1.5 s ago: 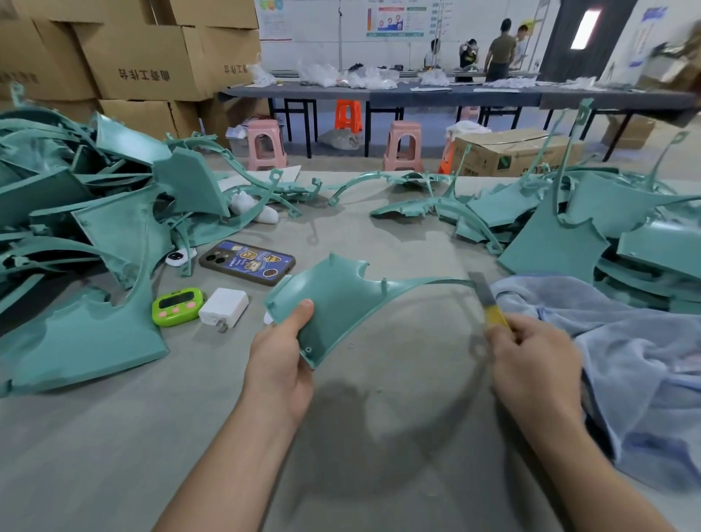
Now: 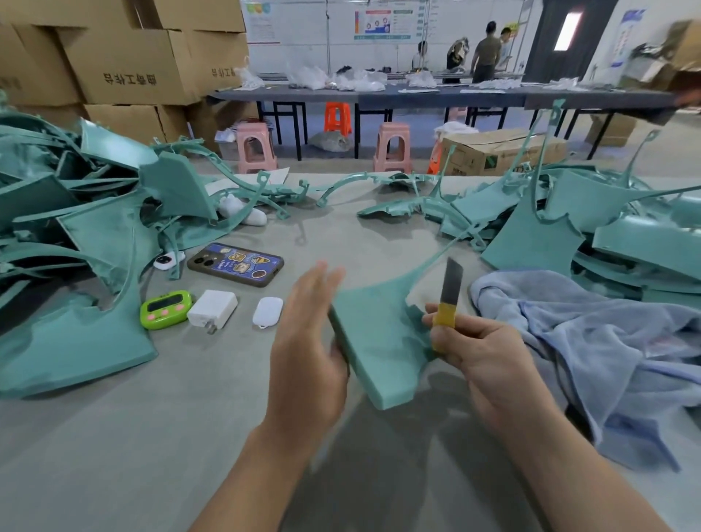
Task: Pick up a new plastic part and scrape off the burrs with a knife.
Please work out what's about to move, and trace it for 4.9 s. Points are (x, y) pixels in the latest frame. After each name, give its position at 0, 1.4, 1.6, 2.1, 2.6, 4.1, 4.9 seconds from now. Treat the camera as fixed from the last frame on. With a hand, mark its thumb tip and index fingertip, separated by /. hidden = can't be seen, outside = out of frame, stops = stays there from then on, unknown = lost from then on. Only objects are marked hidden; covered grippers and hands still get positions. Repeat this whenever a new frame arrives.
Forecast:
teal plastic part with long thin arm: (381, 335) (353, 383) (348, 384) (350, 385) (346, 383) (334, 376) (327, 355)
yellow-handled knife: (447, 305) (438, 329) (490, 301) (417, 343) (417, 336) (424, 347) (402, 338)
left hand: (336, 325)/(342, 272) (339, 358)/(335, 329) (332, 357)/(329, 330) (338, 357)/(334, 329) (332, 354)/(328, 327) (320, 350)/(317, 327) (309, 337)/(303, 321)
right hand: (426, 332)/(422, 323) (450, 338)/(457, 361) (507, 309)/(505, 333) (434, 349)/(449, 371) (429, 347)/(434, 359) (437, 355)/(421, 352) (418, 355)/(407, 357)

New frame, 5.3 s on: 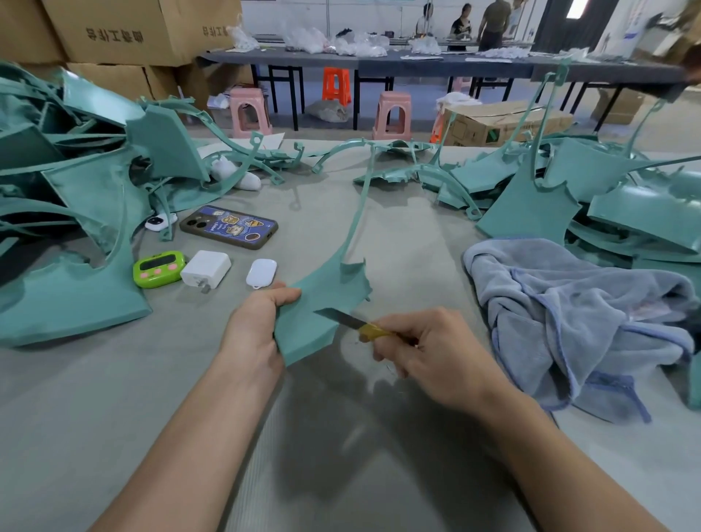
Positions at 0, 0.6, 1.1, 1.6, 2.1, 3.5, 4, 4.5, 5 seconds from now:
teal plastic part with long thin arm: (321, 302) (322, 298) (321, 295) (369, 335) (344, 292) (336, 290) (372, 295) (375, 286) (370, 285)
yellow-handled knife: (363, 327) (359, 333) (406, 280) (408, 289) (411, 293) (425, 288) (461, 274) (449, 258) (434, 266)
left hand: (302, 297)/(291, 288) (304, 296)/(296, 288) (296, 284)/(279, 267) (357, 306)/(358, 281) (320, 278)/(316, 261) (306, 276)/(306, 261) (319, 300)/(326, 266) (325, 271)/(328, 270) (330, 276)/(319, 266)
right hand: (377, 338)/(374, 348) (370, 345)/(364, 356) (400, 299)/(391, 306) (406, 307)/(398, 314) (415, 311)/(412, 328) (423, 311)/(420, 324) (447, 285)/(443, 294) (442, 273)/(432, 293) (423, 288)/(413, 307)

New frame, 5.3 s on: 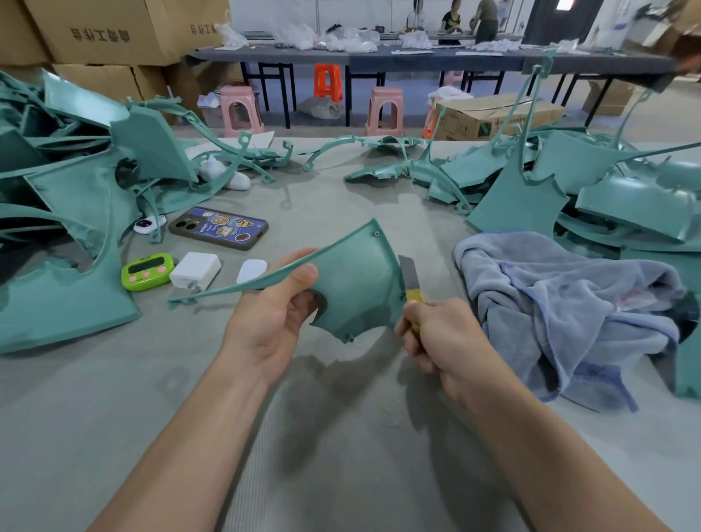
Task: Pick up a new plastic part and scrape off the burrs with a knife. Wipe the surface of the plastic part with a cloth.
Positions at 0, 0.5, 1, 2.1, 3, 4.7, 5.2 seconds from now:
teal plastic part with long thin arm: (355, 282) (345, 278) (344, 276) (360, 307) (332, 290) (315, 317) (274, 318)
yellow-handled knife: (413, 291) (426, 267) (419, 263) hidden (407, 305) stops
light blue cloth: (567, 307) (567, 307) (567, 307) (567, 307) (485, 270) hidden hidden
left hand: (314, 270)/(315, 252) (299, 267)/(300, 251) (299, 268)/(300, 250) (303, 263)/(309, 258) (325, 282)/(328, 267) (317, 252)/(345, 258) (282, 295)/(314, 242)
right hand: (408, 314)/(400, 335) (422, 291)/(409, 310) (412, 289)/(401, 312) (390, 298)/(391, 319) (492, 246)/(484, 232) unknown

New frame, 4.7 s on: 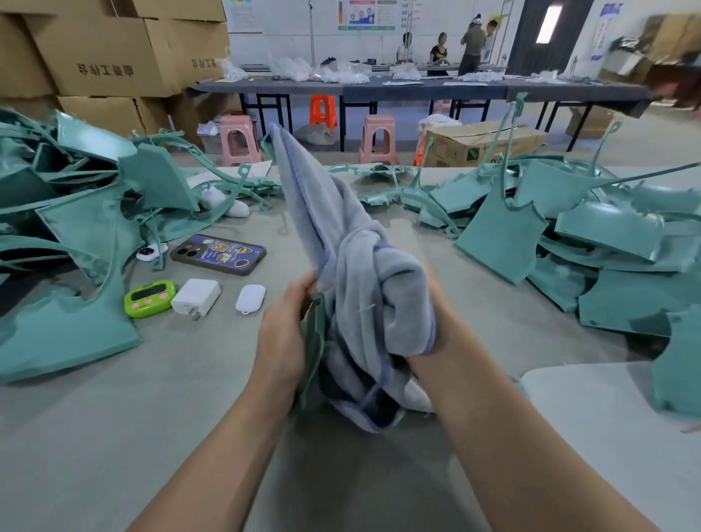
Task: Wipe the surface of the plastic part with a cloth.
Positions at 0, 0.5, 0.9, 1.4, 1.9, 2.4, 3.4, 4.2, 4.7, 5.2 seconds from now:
teal plastic part with long thin arm: (312, 340) (264, 342) (273, 338) (233, 313) (247, 335) (280, 368) (289, 344) (327, 309) (371, 290) (384, 280)
light blue cloth: hidden hidden hidden (337, 337) (370, 341) (346, 307) (462, 288) (496, 293) stops
left hand: (313, 279)/(340, 284) (281, 320)/(311, 270) (269, 309)/(311, 263) (245, 299)/(288, 277) (241, 302)/(286, 269) (291, 323)/(327, 305) (274, 302)/(290, 276) (298, 290)/(306, 305) (360, 315)/(352, 271) (382, 320)/(381, 274)

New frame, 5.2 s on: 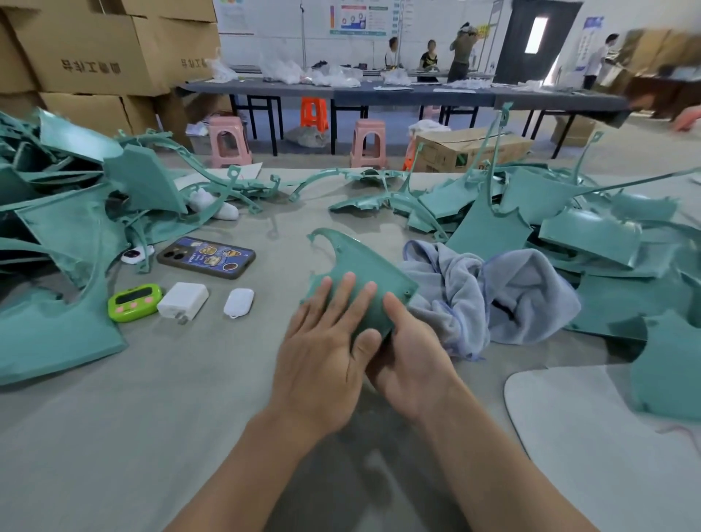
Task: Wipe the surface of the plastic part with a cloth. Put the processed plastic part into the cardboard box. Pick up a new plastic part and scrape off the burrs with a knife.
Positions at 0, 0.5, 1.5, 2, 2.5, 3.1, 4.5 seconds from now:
teal plastic part with long thin arm: (372, 285) (342, 338) hidden hidden hidden hidden hidden
teal plastic part with long thin arm: (490, 231) (490, 231) (490, 231) (490, 231) (490, 231) (490, 231) (409, 191)
left hand: (370, 324)/(370, 279) (294, 293)/(287, 265) unknown
right hand: (379, 298)/(350, 293) (356, 327)/(340, 321) unknown

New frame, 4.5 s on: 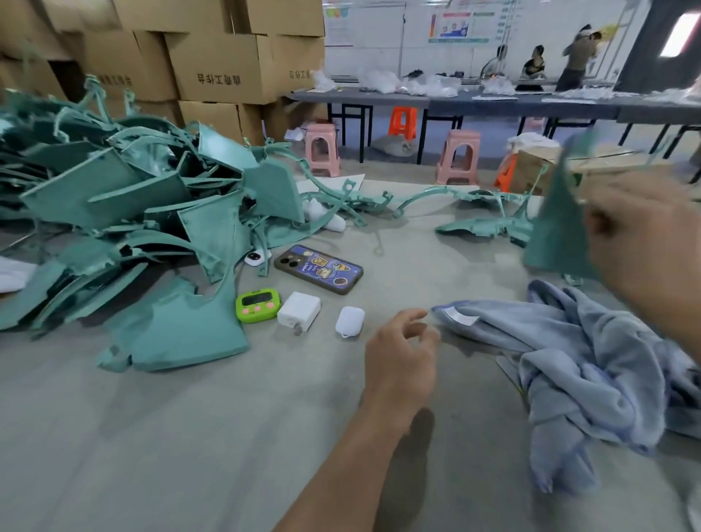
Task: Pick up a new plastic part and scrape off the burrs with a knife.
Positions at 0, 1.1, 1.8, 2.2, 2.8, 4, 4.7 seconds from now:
yellow-handled knife: hidden (529, 386) (531, 390) (529, 390) (524, 347) (533, 372) (538, 329)
teal plastic part with long thin arm: (564, 230) (431, 307) (433, 316) (435, 316) (432, 325) (430, 300) (463, 325)
left hand: (427, 328)/(427, 313) (394, 323)/(408, 328) (406, 320)/(416, 321) (408, 318)/(418, 320) (397, 324)/(401, 333) (397, 309)/(392, 342) (448, 331)/(446, 316)
right hand: (623, 218)/(603, 223) (553, 370)/(570, 374) (543, 386)/(577, 397) (533, 387)/(559, 405) (537, 365)/(538, 384) (544, 388)/(532, 387) (545, 348)/(541, 386)

